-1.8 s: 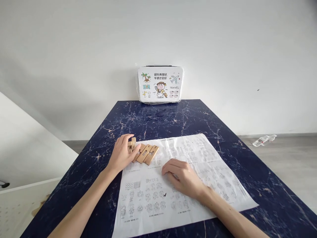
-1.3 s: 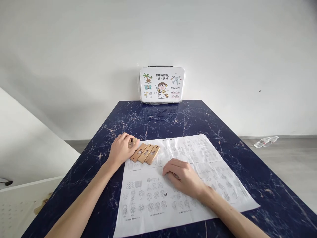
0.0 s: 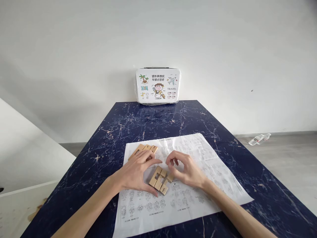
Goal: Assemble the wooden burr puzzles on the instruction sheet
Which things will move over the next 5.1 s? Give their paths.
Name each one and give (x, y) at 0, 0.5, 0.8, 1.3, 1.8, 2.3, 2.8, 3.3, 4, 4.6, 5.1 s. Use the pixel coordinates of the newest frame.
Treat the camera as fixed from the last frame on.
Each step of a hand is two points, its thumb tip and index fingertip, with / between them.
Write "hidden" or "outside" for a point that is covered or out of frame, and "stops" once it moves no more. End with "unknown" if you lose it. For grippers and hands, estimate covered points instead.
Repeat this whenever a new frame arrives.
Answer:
notched wooden block marked 1: (155, 177) (154, 169) (156, 160) (160, 163) (162, 168) (162, 168) (162, 168) (162, 167) (151, 148) (157, 156) (160, 161)
notched wooden block marked 3: (166, 184) (166, 183) (167, 171) (166, 161) (161, 166) (162, 161) (160, 162) (160, 160) (150, 145) (157, 153) (161, 158)
notched wooden block marked 2: (160, 180) (160, 180) (160, 180) (160, 180) (160, 180) (160, 180) (160, 180) (160, 180) (161, 171) (165, 161) (165, 164)
left hand: (158, 197)/(163, 164) (159, 187)/(159, 160) (161, 176)/(158, 148) (166, 176)/(161, 152) (169, 182)/(164, 156) (169, 183)/(165, 157) (169, 181)/(164, 156) (168, 180)/(163, 156) (158, 156)/(150, 140) (164, 167)/(158, 147) (165, 173)/(161, 151)
right hand: (170, 167)/(167, 167) (166, 191)/(167, 172) (167, 174)/(170, 169) (168, 161)/(168, 160) (165, 165)/(168, 162) (168, 157)/(168, 160) (166, 159)/(167, 161) (166, 157)/(166, 160) (158, 186)/(156, 163) (164, 170)/(161, 155) (164, 169)/(162, 155)

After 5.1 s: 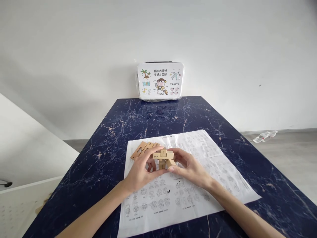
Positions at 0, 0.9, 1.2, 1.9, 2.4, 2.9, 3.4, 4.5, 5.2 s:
notched wooden block marked 1: (162, 159) (163, 163) (163, 162) (163, 162) (165, 163) (166, 164) (164, 160) (196, 137) (196, 137)
notched wooden block marked 3: (163, 155) (164, 158) (164, 157) (165, 158) (167, 159) (167, 161) (164, 156) (197, 138) (197, 138)
notched wooden block marked 2: (169, 163) (168, 165) (167, 164) (166, 164) (166, 165) (166, 168) (165, 161) (196, 137) (196, 137)
flat slotted wooden plank: (139, 150) (139, 150) (139, 150) (139, 150) (139, 150) (139, 150) (139, 150) (144, 146) (155, 151)
flat slotted wooden plank: (147, 148) (147, 148) (147, 148) (147, 148) (147, 148) (147, 148) (147, 148) (147, 151) (158, 157)
flat slotted wooden plank: (156, 146) (156, 146) (156, 146) (156, 146) (156, 146) (156, 146) (156, 146) (152, 152) (163, 161)
left hand: (168, 171)/(164, 148) (170, 175)/(166, 152) (171, 176)/(165, 151) (171, 175)/(166, 150) (172, 178)/(169, 152) (173, 179)/(169, 154) (171, 177)/(165, 149) (154, 152)/(150, 140) (163, 162)/(158, 145)
right hand: (167, 167)/(164, 152) (164, 170)/(166, 162) (168, 164)/(164, 159) (166, 166)/(159, 157) (165, 169)/(158, 160) (167, 169)/(168, 153) (169, 161)/(168, 156) (193, 136)/(190, 141) (169, 160)/(167, 155)

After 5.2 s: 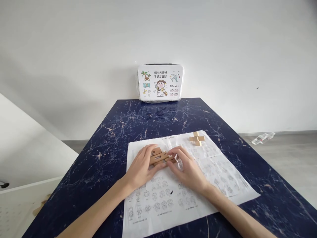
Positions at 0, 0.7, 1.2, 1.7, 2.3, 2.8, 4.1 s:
flat slotted wooden plank: (155, 151) (152, 147) (150, 142) (149, 142) (148, 148) (146, 149) (146, 149)
flat slotted wooden plank: (158, 157) (157, 158) (157, 158) (157, 158) (158, 157) (155, 152) (159, 145)
flat slotted wooden plank: (163, 161) (164, 168) (168, 151) (170, 147) (171, 145) (168, 147) (167, 153)
left hand: (163, 162)/(159, 146) (151, 149)/(149, 155) (150, 144)/(154, 145) (150, 146)/(153, 139) (154, 152)/(151, 152) (155, 151)/(154, 157) (158, 158)/(161, 141)
right hand: (169, 160)/(168, 156) (166, 170)/(168, 168) (171, 154)/(171, 155) (174, 153)/(168, 147) (174, 151)/(168, 152) (172, 154)/(170, 161) (168, 158)/(172, 169)

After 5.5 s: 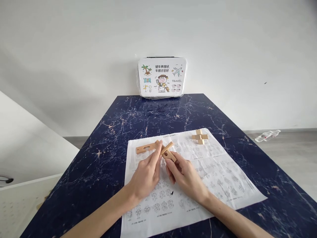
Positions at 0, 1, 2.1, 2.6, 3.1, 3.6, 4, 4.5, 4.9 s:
flat slotted wooden plank: (164, 150) (167, 149) (166, 147) (165, 148) (166, 147) (166, 149) (165, 151) (144, 135) (142, 135)
flat slotted wooden plank: (167, 154) (170, 151) (168, 150) (169, 152) (169, 150) (169, 152) (168, 156) (147, 139) (146, 139)
left hand: (160, 160)/(161, 139) (159, 158)/(165, 142) (159, 160)/(166, 143) (160, 159)/(166, 143) (161, 160)/(167, 144) (162, 159)/(167, 143) (161, 160)/(166, 144) (143, 139)/(146, 130) (141, 138)/(143, 130)
right hand: (166, 159)/(167, 168) (170, 156)/(169, 163) (170, 157)/(171, 167) (169, 156)/(171, 166) (170, 155)/(174, 167) (169, 157)/(170, 167) (167, 161)/(168, 170) (164, 169)/(160, 167) (151, 152)/(147, 148)

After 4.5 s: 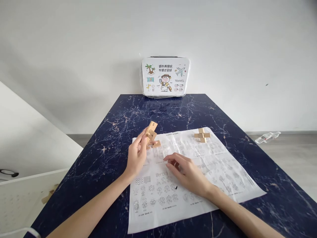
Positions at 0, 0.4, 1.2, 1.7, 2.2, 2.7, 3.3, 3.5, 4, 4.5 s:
flat slotted wooden plank: (152, 144) (150, 144) (163, 148) (184, 141) (178, 139) (176, 141) (163, 137) (163, 134) (160, 132) (157, 132)
flat slotted wooden plank: (150, 131) (147, 132) (156, 134) (162, 136) (167, 142) (166, 143) (162, 134) (162, 131) (161, 124) (157, 125)
flat slotted wooden plank: (151, 136) (149, 136) (155, 141) (158, 137) (163, 145) (162, 147) (155, 141) (155, 138) (157, 129) (153, 130)
left hand: (148, 136)/(150, 127) (146, 135)/(147, 127) (151, 137)/(155, 131) (154, 139)/(160, 139) (160, 142)/(166, 142) (162, 144)/(169, 146) (156, 141)/(162, 142) (154, 141)/(160, 142) (157, 142)/(162, 144) (160, 163)/(163, 137)
right hand: (168, 164)/(164, 163) (154, 148)/(151, 145) (166, 149)/(167, 150) (182, 130)/(179, 139) (177, 138)/(166, 134) (176, 140)/(164, 135) (169, 145)/(167, 142) (169, 144)/(168, 144) (167, 146)/(166, 150) (165, 148)/(162, 153)

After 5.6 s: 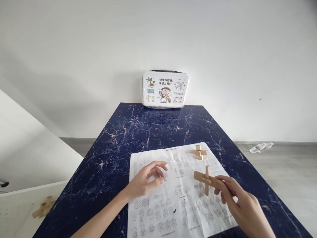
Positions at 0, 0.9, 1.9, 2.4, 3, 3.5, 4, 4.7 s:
notched wooden block marked 1: (199, 152) (199, 152) (199, 152) (199, 152) (199, 152) (199, 150) (199, 152) (174, 167)
notched wooden block marked 3: (199, 153) (199, 153) (199, 153) (199, 153) (199, 153) (199, 151) (199, 153) (174, 167)
notched wooden block marked 2: (199, 152) (199, 152) (199, 152) (199, 152) (199, 152) (199, 150) (199, 152) (174, 167)
flat slotted wooden plank: (208, 180) (217, 169) stops
flat slotted wooden plank: (208, 180) (218, 168) stops
flat slotted wooden plank: (207, 180) (215, 166) stops
left hand: (164, 178)/(169, 165) (164, 174)/(168, 172) (164, 171)/(168, 172) (164, 169)/(167, 171) (164, 169)/(167, 172) (163, 169)/(167, 171) (163, 169)/(166, 171) (167, 176)/(167, 161)
right hand: (219, 184)/(215, 181) (174, 174)/(174, 181) (182, 165)/(183, 172) (181, 163)/(183, 172) (181, 163)/(183, 172) (188, 159)/(192, 151) (191, 155)/(192, 147) (184, 170)/(183, 176)

